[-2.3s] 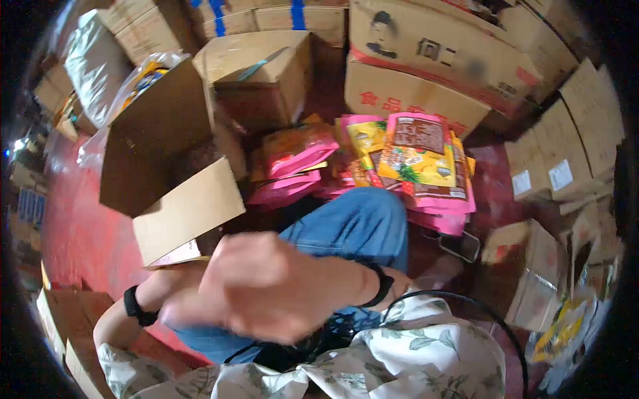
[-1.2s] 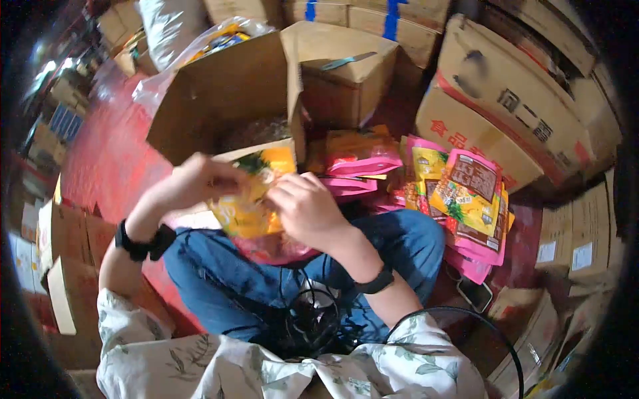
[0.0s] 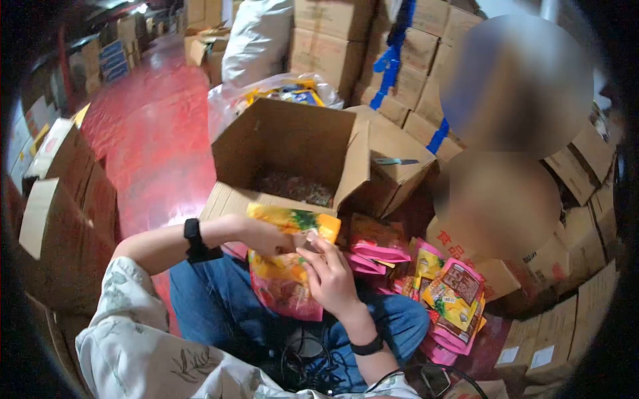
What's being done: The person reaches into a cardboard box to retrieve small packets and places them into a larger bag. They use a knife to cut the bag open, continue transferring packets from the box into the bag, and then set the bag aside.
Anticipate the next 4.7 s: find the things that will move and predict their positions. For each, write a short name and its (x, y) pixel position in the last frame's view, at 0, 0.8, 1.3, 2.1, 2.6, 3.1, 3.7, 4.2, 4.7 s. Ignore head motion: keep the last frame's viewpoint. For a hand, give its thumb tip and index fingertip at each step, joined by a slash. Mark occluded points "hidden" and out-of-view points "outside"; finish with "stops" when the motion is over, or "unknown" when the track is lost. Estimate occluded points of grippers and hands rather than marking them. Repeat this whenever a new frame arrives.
yellow and pink candy pouch: (290, 261) (260, 244) (330, 198) (326, 206) (322, 212) (351, 200) (367, 195) (340, 213) (326, 218)
left hand: (280, 259)/(284, 252) (264, 263)/(269, 258) (304, 206)/(306, 204) (272, 209)/(272, 210) (300, 222)/(302, 223) (344, 180)/(344, 179) (341, 157)/(348, 149) (332, 235)/(341, 235) (328, 250)/(332, 249)
right hand: (309, 266)/(305, 249) (318, 260)/(330, 247) (404, 233)/(386, 221) (393, 228)/(389, 227) (390, 227)/(381, 227) (399, 227)/(394, 227) (412, 232)/(406, 227) (398, 235)/(402, 229) (393, 234)/(404, 221)

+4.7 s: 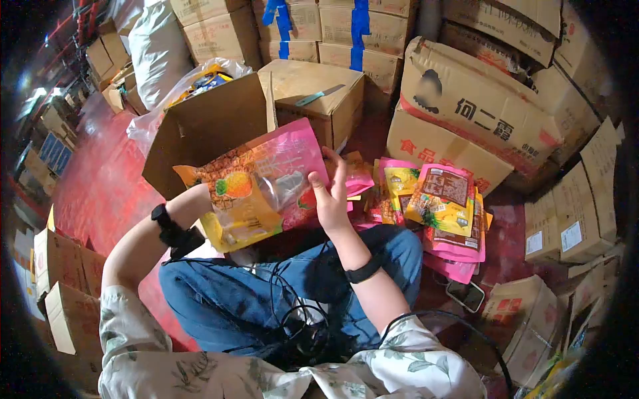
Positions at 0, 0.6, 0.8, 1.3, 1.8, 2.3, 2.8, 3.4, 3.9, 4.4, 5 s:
yellow and pink candy pouch: (260, 185) (421, 103) (384, 142) (339, 182) stops
yellow and pink candy pouch: (441, 198) (441, 198) (441, 198) (441, 198) (441, 198) (441, 198) (443, 198) (353, 211) (257, 226) (259, 225) (264, 230)
knife with light blue handle: (318, 96) (318, 96) (318, 96) (318, 96) (318, 96) (318, 96) (318, 96) (318, 96) (318, 96) (321, 92) (334, 82)
left hand: (262, 215)/(268, 212) (197, 156)/(178, 137) (247, 192)/(242, 166) (244, 195)/(230, 180) (249, 192)/(237, 180) (248, 195)/(238, 179) (244, 190)/(237, 180) (266, 248)/(254, 186) (222, 201)/(222, 201) (226, 202)/(227, 201) (229, 208)/(228, 195)
right hand: (314, 171)/(326, 151) (439, 151)/(452, 143) (426, 161)/(419, 144) (273, 198)/(259, 178) unknown

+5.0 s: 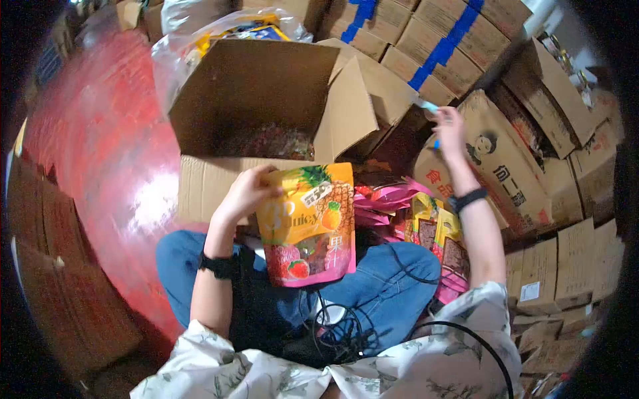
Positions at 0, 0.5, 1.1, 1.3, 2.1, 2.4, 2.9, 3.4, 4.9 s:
knife with light blue handle: (425, 105) (355, 202) (277, 236) (267, 212) (276, 204) (268, 207) (297, 201) (360, 202) hidden
left hand: (278, 192)/(276, 174) (271, 189)/(263, 177) (263, 194)/(258, 176) (261, 192)/(256, 175) (259, 191)/(256, 171) (253, 184)/(255, 168) (249, 183)/(257, 167) (260, 176)/(257, 163) (266, 177)/(259, 168)
right hand: (439, 111)/(439, 110) (414, 210)/(400, 195) (292, 225)/(288, 218) (285, 221)/(285, 217) (308, 208)/(286, 201) (294, 212)/(285, 202) (336, 205)/(310, 196) (397, 207)/(373, 199) (303, 202)/(303, 187)

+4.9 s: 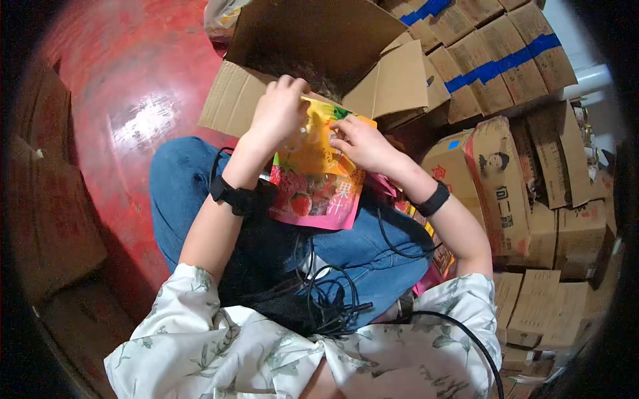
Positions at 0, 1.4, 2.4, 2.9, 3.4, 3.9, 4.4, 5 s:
yellow and pink candy pouch: (319, 168) (326, 180) (326, 174) (332, 172) (333, 171) (325, 173) (334, 184) (336, 162)
left hand: (307, 105)/(303, 94) (313, 120)/(321, 99) (310, 121)/(316, 97) (310, 121)/(315, 97) (302, 117)/(307, 97) (300, 117)/(303, 100) (310, 128)/(315, 112) (330, 109)/(329, 109)
right hand: (333, 142)/(335, 129) (335, 181)/(322, 175) (325, 169)/(315, 162) (332, 167)/(317, 160) (368, 73)/(369, 62) (336, 152)/(326, 147) (324, 201)/(314, 195) (338, 165)/(324, 156)

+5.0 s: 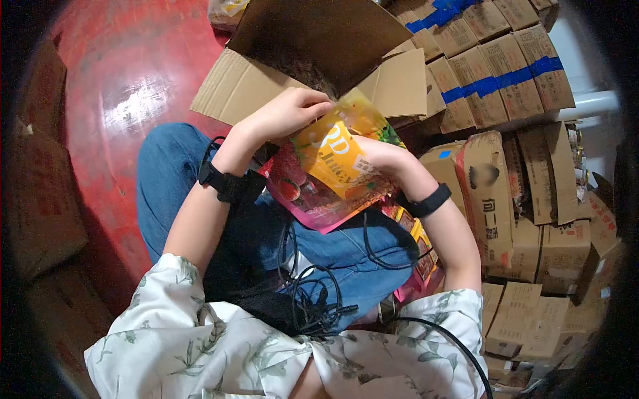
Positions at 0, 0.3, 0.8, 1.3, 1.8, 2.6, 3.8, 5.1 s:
yellow and pink candy pouch: (332, 163) (336, 161) (323, 166) (315, 166) (316, 185) (330, 177) (324, 191) (329, 186)
left hand: (330, 109)/(329, 109) (331, 114)/(328, 109) (307, 119)/(304, 117) (298, 119)/(299, 116) (313, 138)/(312, 135) (303, 131)/(302, 128) (310, 155)/(312, 147) (306, 140)/(308, 135)
right hand: (333, 166)/(318, 155) (344, 163)/(332, 157) (393, 57)/(400, 41) (340, 149)/(333, 144) (303, 206)/(297, 203) (401, 88)/(400, 81) (309, 203)/(302, 197) (389, 148)/(391, 145)

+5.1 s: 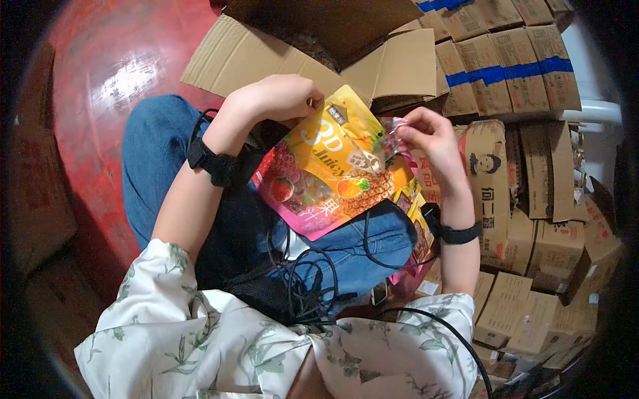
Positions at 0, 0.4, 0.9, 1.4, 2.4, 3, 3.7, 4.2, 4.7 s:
yellow and pink candy pouch: (332, 165) (334, 163) (318, 167) (320, 179) (324, 181) (329, 168) (335, 160) (411, 85) (478, 80)
small wrapped candy packet: (393, 135) (391, 34) hidden hidden hidden hidden hidden hidden hidden
left hand: (308, 114)/(310, 109) (309, 113)/(309, 108) (308, 114)/(309, 109) (311, 135)/(312, 125) (324, 133)/(324, 124) (312, 115)/(313, 110) (311, 114)/(312, 107) (366, 41)/(367, 42) (490, 99)/(489, 93)
right hand: (399, 128)/(402, 125) (412, 32)/(410, 26) (336, 153)/(325, 147) (314, 198)/(300, 182) (318, 209)/(310, 196) (376, 147)/(372, 130) (391, 57)/(395, 29) (455, 128)/(438, 103) (431, 136)/(428, 113)

